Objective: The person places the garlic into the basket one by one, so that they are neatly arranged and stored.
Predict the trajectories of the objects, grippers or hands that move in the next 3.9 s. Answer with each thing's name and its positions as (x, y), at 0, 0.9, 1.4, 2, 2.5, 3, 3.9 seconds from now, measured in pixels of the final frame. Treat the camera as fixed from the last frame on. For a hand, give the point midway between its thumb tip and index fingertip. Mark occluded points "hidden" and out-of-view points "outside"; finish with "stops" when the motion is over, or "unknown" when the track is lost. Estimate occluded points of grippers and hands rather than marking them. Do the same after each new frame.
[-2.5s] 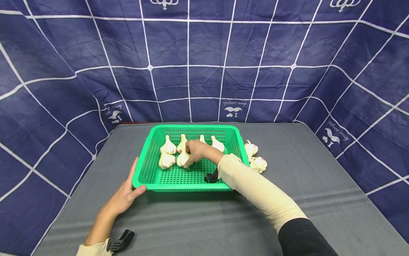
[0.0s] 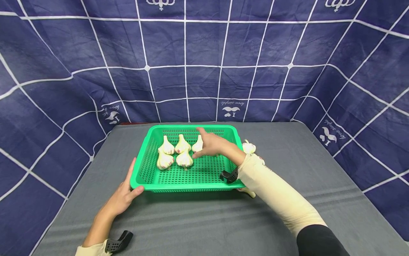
right hand: (191, 142) (214, 147) (226, 148) (241, 147) (252, 147) (257, 152) (253, 161)

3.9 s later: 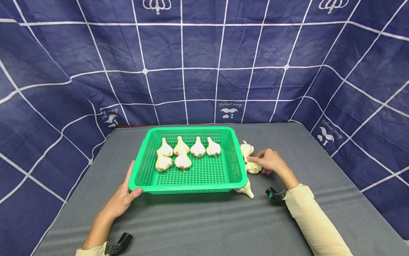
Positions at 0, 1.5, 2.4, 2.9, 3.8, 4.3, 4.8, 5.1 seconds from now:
white garlic bulb: (254, 167) (263, 166) (264, 153) (261, 150) (259, 147) (254, 144) (245, 145) (240, 146)
right hand: (251, 162) (261, 163) (264, 151) (261, 150) (260, 148) (257, 146) (248, 146) (244, 146)

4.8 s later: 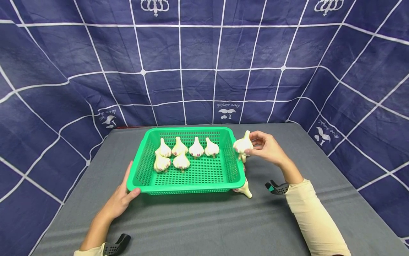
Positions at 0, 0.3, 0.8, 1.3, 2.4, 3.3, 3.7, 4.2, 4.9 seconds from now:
white garlic bulb: (243, 145) (238, 146) (232, 145) (225, 145) (210, 144) (196, 148) (195, 158) (196, 161) (196, 162)
right hand: (246, 146) (242, 146) (234, 146) (227, 147) (212, 145) (196, 149) (195, 158) (197, 162) (194, 157)

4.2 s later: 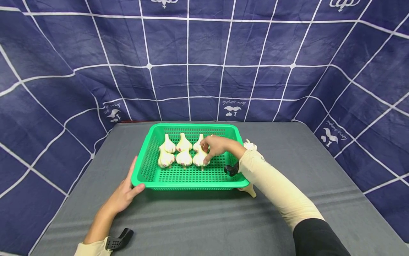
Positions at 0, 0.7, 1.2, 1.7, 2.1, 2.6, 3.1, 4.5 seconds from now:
right hand: (201, 159) (199, 154) (199, 152) (202, 146) (206, 145) (214, 144) (218, 143) (245, 141)

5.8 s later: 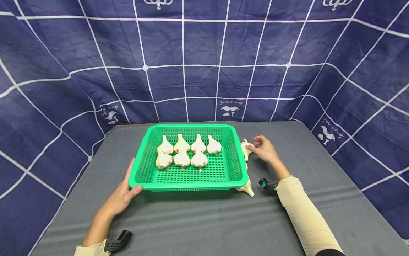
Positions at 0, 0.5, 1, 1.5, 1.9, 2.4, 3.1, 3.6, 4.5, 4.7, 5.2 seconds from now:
white garlic bulb: (247, 148) (247, 148) (247, 148) (251, 144) (251, 142) (250, 141) (249, 140) (249, 138) (244, 133) (240, 134) (236, 137)
right hand: (250, 143) (248, 148) (247, 148) (251, 145) (250, 142) (248, 141) (247, 140) (248, 139) (244, 133) (242, 133) (234, 136)

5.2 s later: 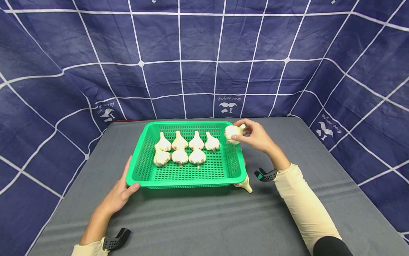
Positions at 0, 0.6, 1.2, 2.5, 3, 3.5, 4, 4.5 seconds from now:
white garlic bulb: (233, 134) (227, 135) (221, 137) (212, 153) stops
right hand: (232, 132) (225, 133) (218, 136) (208, 151) (208, 154) (207, 151) (206, 142) (211, 136)

